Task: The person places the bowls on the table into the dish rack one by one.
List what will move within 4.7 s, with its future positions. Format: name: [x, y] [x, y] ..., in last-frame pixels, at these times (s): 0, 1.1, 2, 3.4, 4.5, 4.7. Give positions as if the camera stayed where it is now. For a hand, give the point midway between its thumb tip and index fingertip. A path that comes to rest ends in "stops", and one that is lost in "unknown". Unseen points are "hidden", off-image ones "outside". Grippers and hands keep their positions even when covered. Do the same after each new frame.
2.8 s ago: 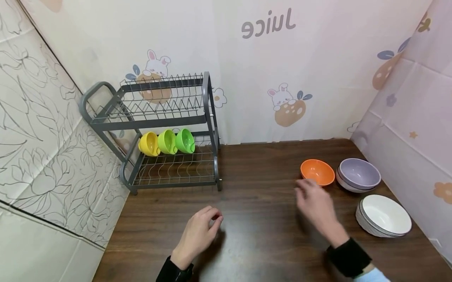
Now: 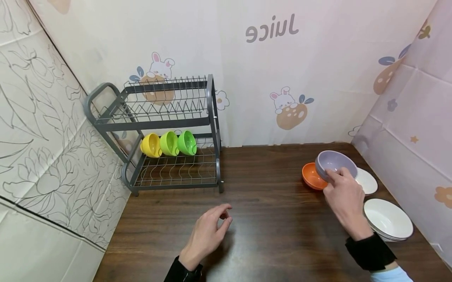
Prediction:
purple bowl: [336, 166] [301, 168] [255, 181] [230, 184] [197, 160] [196, 154]
left hand: [239, 215] [243, 212] [246, 195] [233, 191] [204, 165] [204, 159]
right hand: [338, 177] [303, 183] [262, 201] [242, 203] [257, 197] [257, 197]

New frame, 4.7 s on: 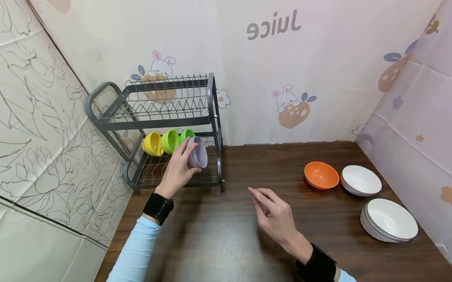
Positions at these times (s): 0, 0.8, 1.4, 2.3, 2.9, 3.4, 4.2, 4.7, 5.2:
purple bowl: [197, 154] [205, 144] [209, 143] [209, 141] stops
orange bowl: [321, 175] [321, 175] [321, 175] [321, 175] [321, 175] [321, 175] [319, 178] [313, 171] [304, 169]
left hand: [205, 158] [215, 145] [217, 143] [216, 140] [226, 198] [230, 205] [228, 203] stops
right hand: [258, 197] [264, 197] [269, 195] [269, 197] [281, 199] [329, 191] [332, 187] [326, 184] [319, 183]

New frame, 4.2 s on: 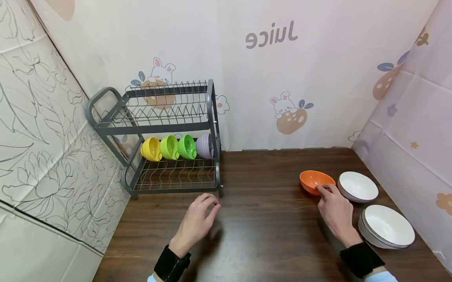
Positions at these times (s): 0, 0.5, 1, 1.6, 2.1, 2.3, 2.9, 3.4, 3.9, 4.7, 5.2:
orange bowl: [317, 183] [311, 175] [303, 173] [291, 171] [277, 171] [269, 173] [252, 182] [245, 184] [243, 183] [206, 179] [165, 172]
left hand: [226, 208] [226, 206] [226, 204] [228, 202] [233, 192] [239, 190] [246, 189] [245, 189] [245, 190] [212, 187] [175, 177]
right hand: [329, 192] [324, 189] [317, 188] [305, 188] [293, 189] [285, 191] [268, 200] [260, 205] [255, 206] stops

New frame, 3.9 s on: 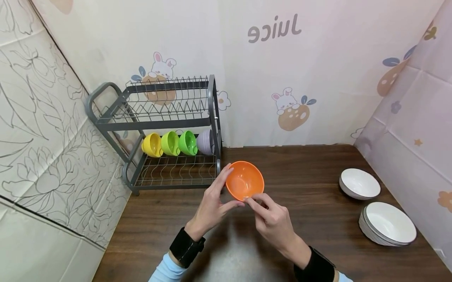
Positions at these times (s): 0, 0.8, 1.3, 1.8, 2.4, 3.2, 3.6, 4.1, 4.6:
orange bowl: [244, 181] [207, 176] [166, 169] [147, 167] [145, 168] [148, 167] [146, 167] stops
left hand: [246, 187] [213, 184] [175, 173] [157, 170] [154, 170] [149, 173] [148, 172] [160, 169] [214, 199]
right hand: [257, 203] [255, 203] [256, 203] [258, 203] [260, 204] [260, 204] [259, 204] [259, 205] [260, 215]

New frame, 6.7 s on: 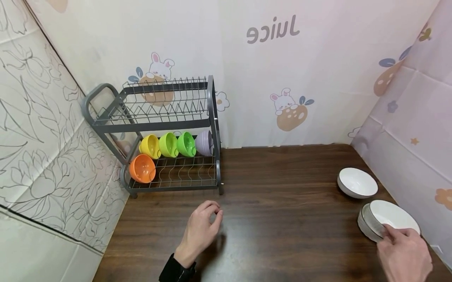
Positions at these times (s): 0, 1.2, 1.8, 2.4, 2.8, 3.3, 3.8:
white bowl with dark rim: [393, 219] [357, 188] [332, 181] [319, 177] [310, 177] [301, 176] [288, 176]
left hand: [229, 215] [229, 214] [230, 214] [231, 214] [234, 212] [241, 209] [247, 205]
right hand: [399, 230] [364, 202] [339, 194] [326, 192] [318, 192] [310, 191] [299, 192]

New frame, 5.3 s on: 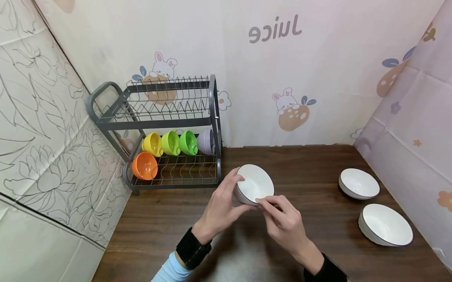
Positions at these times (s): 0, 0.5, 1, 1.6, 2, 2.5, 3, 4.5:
white bowl with dark rim: [254, 186] [239, 182] [224, 180] [199, 172] [179, 162] [167, 159] [164, 164] [168, 165]
left hand: [257, 195] [242, 193] [228, 190] [201, 182] [184, 172] [173, 166] stops
right hand: [267, 205] [273, 196] [276, 195] [278, 195] [280, 196] [281, 196] stops

